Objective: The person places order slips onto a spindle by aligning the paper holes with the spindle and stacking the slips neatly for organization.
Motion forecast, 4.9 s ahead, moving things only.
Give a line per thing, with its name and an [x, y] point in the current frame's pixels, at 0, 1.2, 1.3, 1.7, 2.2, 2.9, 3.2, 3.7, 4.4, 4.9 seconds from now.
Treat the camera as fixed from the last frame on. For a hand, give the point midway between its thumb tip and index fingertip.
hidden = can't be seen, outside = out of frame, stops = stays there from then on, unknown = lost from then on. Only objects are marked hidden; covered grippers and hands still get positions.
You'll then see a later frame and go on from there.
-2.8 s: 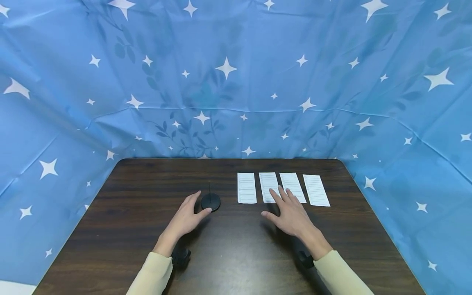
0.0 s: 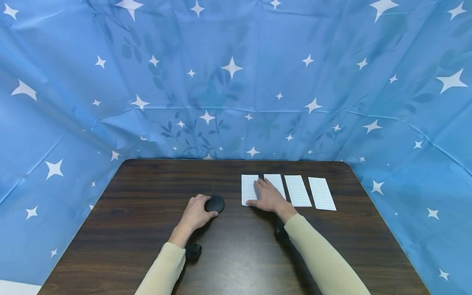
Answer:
left hand: [217, 206] [217, 206] [217, 206] [217, 206] [217, 205] [215, 208] [231, 207] [237, 200] [233, 200] [217, 201]

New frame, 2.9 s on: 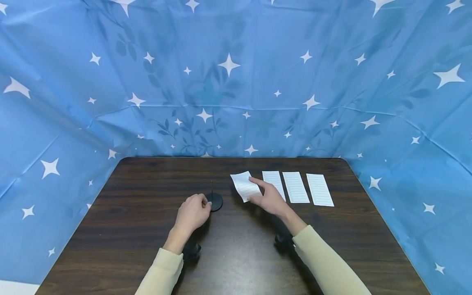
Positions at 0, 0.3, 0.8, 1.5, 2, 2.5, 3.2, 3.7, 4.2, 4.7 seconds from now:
white lined order slip: [245, 186] [243, 188] [243, 191] [241, 191] [240, 189] [238, 188] [231, 187] [234, 190] [234, 193] [231, 188]
left hand: [214, 205] [229, 204] [236, 198] [232, 198] [215, 199] stops
right hand: [252, 188] [250, 191] [249, 194] [248, 195] [247, 193] [245, 192] [238, 190] [242, 184] [241, 188] [237, 181]

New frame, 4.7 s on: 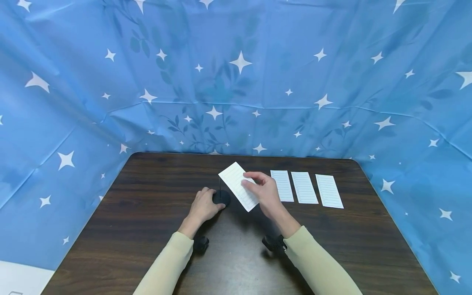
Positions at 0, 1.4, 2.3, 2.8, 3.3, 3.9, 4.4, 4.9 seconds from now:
white lined order slip: [239, 186] [231, 184] [232, 184] [232, 185] [232, 189] [231, 195] [232, 201] [231, 207]
left hand: [223, 198] [214, 173] [217, 176] [218, 178] [218, 182] [218, 188] [218, 192] [219, 194]
right hand: [246, 179] [238, 177] [238, 179] [237, 181] [238, 186] [238, 192] [238, 198] [237, 203]

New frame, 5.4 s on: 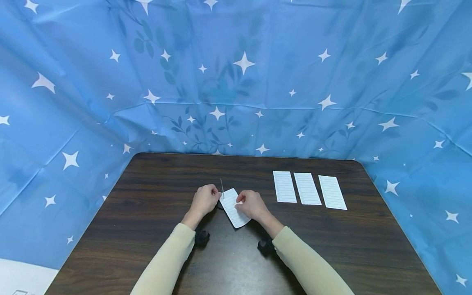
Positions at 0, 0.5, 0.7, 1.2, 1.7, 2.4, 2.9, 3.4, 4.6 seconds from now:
right hand: [240, 205] [240, 206] [241, 207] [243, 213] [250, 211] [265, 199] [272, 197] [277, 194] [287, 188]

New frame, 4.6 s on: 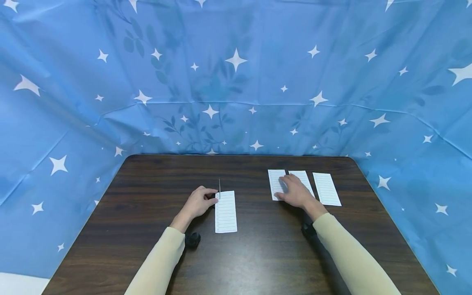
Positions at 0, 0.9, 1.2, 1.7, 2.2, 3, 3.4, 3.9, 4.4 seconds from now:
white lined order slip: [277, 184] [272, 187] [272, 187] [274, 186] [271, 187] [264, 189] [261, 189] [255, 186] [248, 185]
right hand: [282, 186] [278, 186] [278, 184] [278, 184] [276, 185] [268, 187] [265, 187] [260, 185] [254, 183]

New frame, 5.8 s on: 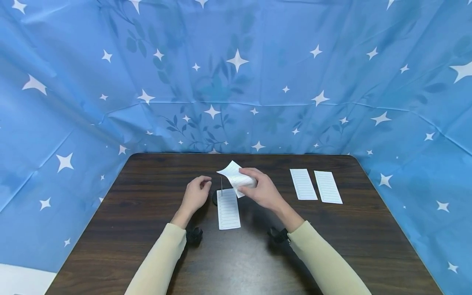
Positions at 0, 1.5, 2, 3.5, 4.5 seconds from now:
white lined order slip: [237, 179] [233, 187] [234, 187] [231, 199] [229, 207]
left hand: [214, 181] [221, 174] [221, 173] [221, 185] [223, 191]
right hand: [242, 179] [239, 183] [242, 185] [239, 198] [237, 209]

